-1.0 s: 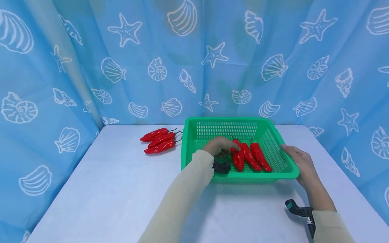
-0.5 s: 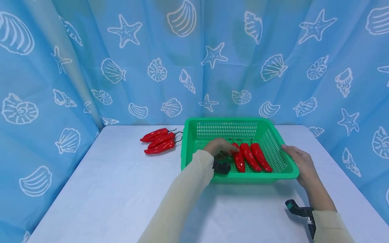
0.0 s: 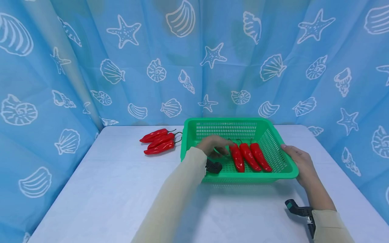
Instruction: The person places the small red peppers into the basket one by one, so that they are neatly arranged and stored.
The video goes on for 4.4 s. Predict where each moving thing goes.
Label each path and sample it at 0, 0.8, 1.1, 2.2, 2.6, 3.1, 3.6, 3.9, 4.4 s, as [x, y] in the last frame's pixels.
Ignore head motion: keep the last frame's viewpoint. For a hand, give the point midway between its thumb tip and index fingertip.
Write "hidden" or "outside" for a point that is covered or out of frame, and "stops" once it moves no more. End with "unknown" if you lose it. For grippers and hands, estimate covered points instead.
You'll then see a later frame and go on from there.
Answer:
left hand: [233, 147] [229, 142] [223, 136] [178, 122] [166, 130] [164, 136] [168, 145] [168, 147] [167, 150]

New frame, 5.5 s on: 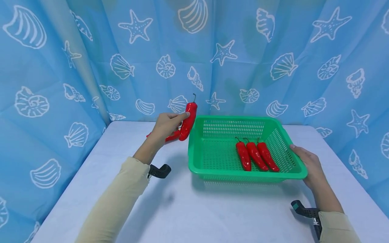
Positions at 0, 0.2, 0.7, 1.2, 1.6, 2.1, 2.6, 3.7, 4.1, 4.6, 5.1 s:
small red pepper: [188, 122] [200, 120] [219, 123] [225, 130] [230, 133] [232, 142] [232, 149] [235, 155] [235, 156] [226, 155] [226, 155]
left hand: [190, 119] [201, 118] [219, 122] [224, 127] [228, 129] [231, 137] [232, 144] [234, 150] [236, 152] [225, 150] [222, 132]

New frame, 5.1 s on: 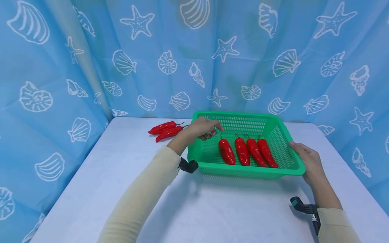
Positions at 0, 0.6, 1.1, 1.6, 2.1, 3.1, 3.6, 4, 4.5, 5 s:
left hand: [223, 129] [183, 116] [178, 122] [177, 125] [176, 128] [174, 133] [174, 135] [174, 135] [173, 132] [172, 129]

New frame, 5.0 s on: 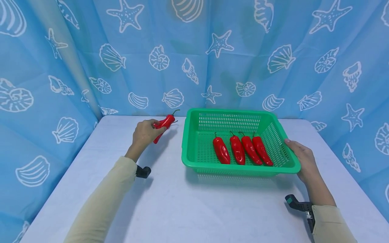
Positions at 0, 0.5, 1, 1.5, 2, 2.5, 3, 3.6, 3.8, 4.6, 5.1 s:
small red pepper: [164, 127] [166, 123] [170, 119] [176, 119] [185, 122] [194, 127] [203, 134] [211, 142] [211, 144] [215, 149] [213, 150]
left hand: [166, 127] [169, 122] [171, 119] [177, 119] [185, 122] [193, 128] [202, 136] [210, 142] [211, 142] [215, 148] [214, 148]

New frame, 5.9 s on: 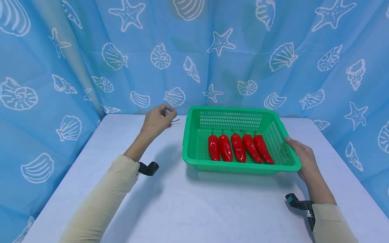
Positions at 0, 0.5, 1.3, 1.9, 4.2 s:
small red pepper: [156, 126] [156, 126] [162, 122] [162, 124] [197, 129]
left hand: [179, 113] [163, 119] [164, 122] [164, 127] [199, 128]

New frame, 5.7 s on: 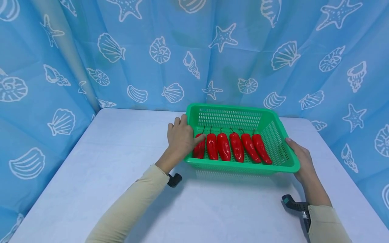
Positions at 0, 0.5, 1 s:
left hand: [200, 138] [192, 126] [172, 129]

